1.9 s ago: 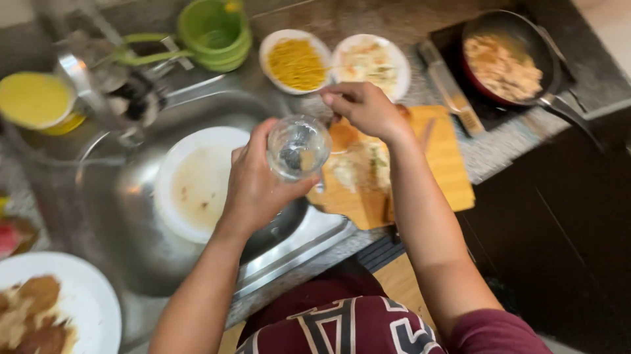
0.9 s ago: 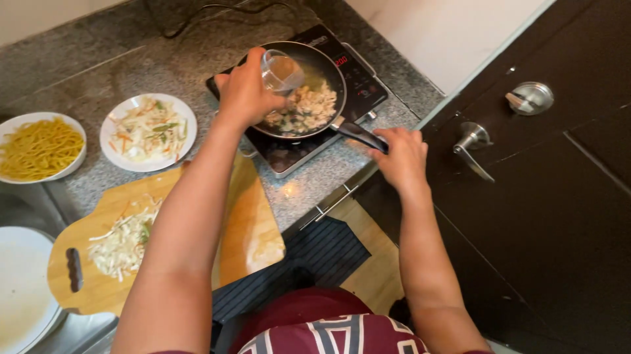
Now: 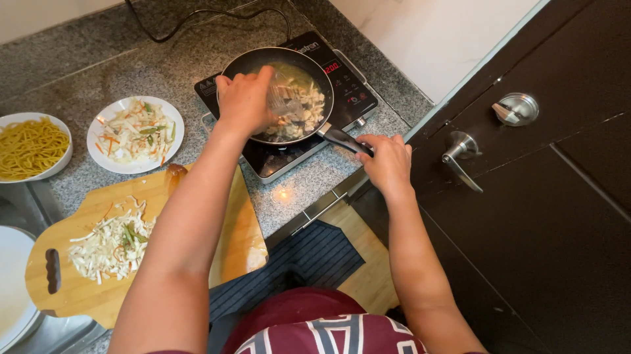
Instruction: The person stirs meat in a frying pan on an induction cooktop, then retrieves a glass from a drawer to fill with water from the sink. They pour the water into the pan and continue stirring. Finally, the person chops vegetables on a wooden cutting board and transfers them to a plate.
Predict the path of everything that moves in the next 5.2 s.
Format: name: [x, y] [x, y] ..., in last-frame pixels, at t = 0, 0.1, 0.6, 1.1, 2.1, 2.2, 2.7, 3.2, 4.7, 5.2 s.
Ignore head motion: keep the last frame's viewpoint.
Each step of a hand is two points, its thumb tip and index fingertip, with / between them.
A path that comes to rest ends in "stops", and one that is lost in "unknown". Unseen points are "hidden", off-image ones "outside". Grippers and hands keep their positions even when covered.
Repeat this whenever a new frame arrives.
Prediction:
clear drinking glass: [284, 101] [284, 101] [289, 97] [277, 88] [9, 177] outside outside outside [300, 252] [276, 254]
white drawer with wood-edged front: [317, 204] [317, 204] [317, 204] [317, 204] [317, 204] [317, 204] [317, 204] [317, 204] [346, 215] [344, 222]
left hand: [275, 123]/[270, 73] [279, 127]/[271, 73] [274, 110]/[273, 71] [261, 98]/[274, 58] [42, 183]/outside outside [4, 328]/outside outside [322, 261]/[284, 235] [275, 255]/[276, 238]
right hand: [359, 156]/[359, 143] [358, 156]/[359, 141] [356, 155]/[355, 140] [352, 154]/[355, 138] [193, 198]/[189, 187] [164, 213]/[158, 201] [44, 303]/[25, 297] [163, 294]/[154, 285] [350, 228]/[342, 222] [351, 256]/[345, 247]

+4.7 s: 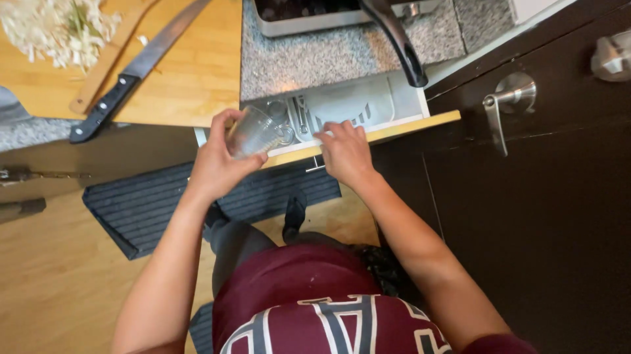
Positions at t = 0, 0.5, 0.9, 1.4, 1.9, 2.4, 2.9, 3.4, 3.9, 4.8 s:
clear drinking glass: [252, 136] [236, 143] hidden hidden hidden hidden hidden hidden hidden hidden
white drawer with wood-edged front: [325, 130] [320, 136] [323, 142] [325, 148] [322, 147] [319, 123] [304, 87] [295, 94] [324, 109] [324, 109]
wooden spoon: [113, 51] [113, 51] [113, 51] [113, 51] [113, 51] [113, 51] [93, 4] [125, 11] outside outside
left hand: [272, 156]/[242, 109] [235, 143]/[243, 126] [243, 150]/[241, 147] [244, 157]/[245, 156] [253, 149]/[249, 147] [186, 108]/[184, 111] [88, 77]/[62, 67] [115, 70]/[85, 60] [54, 8]/outside outside
right hand: [323, 147]/[318, 137] [310, 175]/[308, 164] [314, 183]/[313, 174] [316, 185]/[314, 173] [317, 198]/[319, 194] [303, 162]/[302, 159] [280, 112]/[280, 107] [282, 101]/[286, 96] [266, 90]/[268, 85] [402, 51]/[409, 31]

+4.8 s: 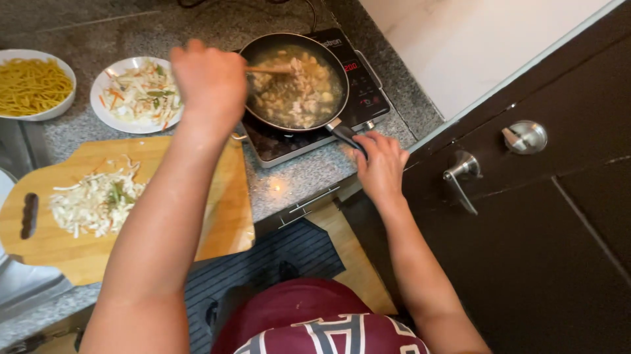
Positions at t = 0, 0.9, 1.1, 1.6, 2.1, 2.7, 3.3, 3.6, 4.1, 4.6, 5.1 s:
wooden spoon: [264, 70] [265, 68] [274, 79] [284, 92] [261, 85] [264, 88] [42, 162] [11, 216] outside [1, 201] [5, 206]
left hand: [234, 72]/[217, 77] [244, 73]/[237, 65] [248, 75]/[247, 73] [256, 89]/[253, 102] [227, 92]/[234, 102] [228, 97]/[243, 99] [32, 218]/[14, 209] [13, 257]/outside [16, 249]/outside [49, 241]/[54, 237] [24, 243]/[13, 228]
right hand: [356, 152]/[357, 137] [357, 155]/[355, 138] [358, 155]/[356, 138] [356, 155]/[353, 143] [357, 155]/[352, 142] [349, 155]/[345, 143] [259, 197]/[244, 185] [168, 215]/[150, 205] [69, 172]/[81, 154] [44, 216]/[36, 198] [81, 206]/[83, 202]

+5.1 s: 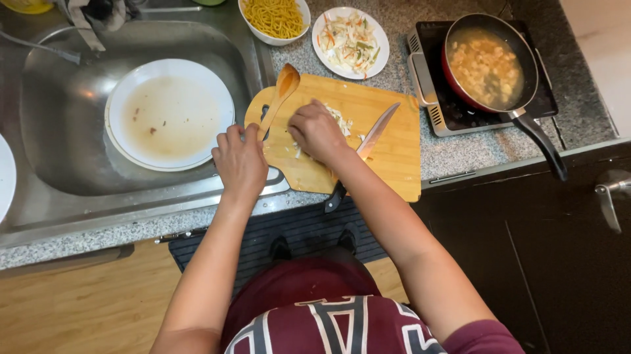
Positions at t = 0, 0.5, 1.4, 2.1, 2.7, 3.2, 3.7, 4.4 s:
black-handled kitchen knife: [366, 149] [360, 157] [374, 140] [354, 129] [353, 155] [354, 156] [347, 162] [345, 157]
small green vegetable strip: [366, 46] [366, 46] [363, 37] [364, 154] [360, 149] [358, 151] [355, 147] [341, 133]
left hand: [259, 143]/[256, 128] [349, 194]/[335, 176] [350, 177]/[332, 185] [334, 172]/[325, 158] [318, 190]/[325, 168] [318, 189]/[328, 167] [318, 195]/[328, 171] [319, 196]/[322, 168]
right hand: [290, 129]/[293, 127] [356, 110]/[351, 102] [368, 39]/[366, 30] [366, 154]/[366, 151] [362, 151]/[363, 150] [361, 149]/[360, 149] [361, 151]/[360, 150] [367, 129]/[366, 123]

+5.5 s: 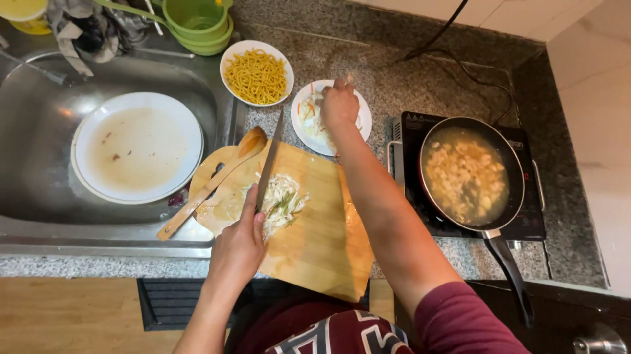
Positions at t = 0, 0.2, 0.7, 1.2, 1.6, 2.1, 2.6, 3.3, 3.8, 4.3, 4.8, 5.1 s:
black-handled kitchen knife: [268, 167] [269, 166] [268, 181] [289, 237] [295, 252] [291, 253] [307, 255] [318, 243] [296, 227] [295, 239] [291, 220] [293, 221]
white cabbage strip: hidden [332, 89] [341, 89] [327, 221] [331, 231] [328, 232] [329, 225] [328, 225] [320, 215] [320, 215] [322, 217] [326, 220]
left hand: [259, 217]/[254, 187] [257, 215]/[256, 184] [252, 237]/[247, 201] [258, 288]/[269, 250] [262, 300]/[274, 264] [259, 300]/[269, 266] [268, 306]/[281, 268] [279, 286]/[293, 253] [259, 276]/[271, 241] [258, 285]/[272, 250] [258, 267]/[270, 233] [257, 265]/[270, 232]
right hand: [322, 102]/[325, 97] [329, 93]/[330, 90] [354, 89]/[354, 82] [335, 220]/[332, 212] [342, 224]/[333, 219] [336, 238]/[334, 230] [337, 236]/[337, 233] [333, 239]/[334, 239] [325, 225]/[332, 201] [322, 219]/[323, 214] [322, 219]/[322, 214] [337, 218]/[335, 210]

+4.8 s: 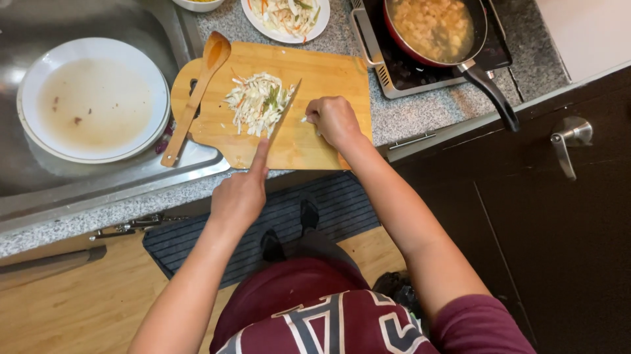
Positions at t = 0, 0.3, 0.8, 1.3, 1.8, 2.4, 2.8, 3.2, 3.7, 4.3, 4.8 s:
black-handled kitchen knife: [281, 118] [283, 117] [284, 132] [294, 137] [280, 121] [298, 129] [276, 122] [268, 94] [254, 85] [288, 136] [310, 151]
left hand: [264, 171]/[265, 140] [263, 167]/[265, 137] [259, 172]/[264, 148] [270, 181]/[274, 154] [263, 171]/[262, 140] [285, 180]/[283, 152] [268, 174]/[261, 142] [265, 153]/[257, 119] [258, 142]/[246, 110] [278, 190]/[276, 155] [291, 202]/[293, 168]
right hand: [309, 123]/[308, 117] [323, 115]/[320, 106] [320, 120]/[311, 117] [315, 125]/[312, 123] [313, 123]/[311, 120] [346, 131]/[338, 118] [323, 113]/[315, 101] [323, 43]/[319, 30] [296, 11]/[299, 15] [336, 129]/[327, 125] [322, 138]/[325, 132]

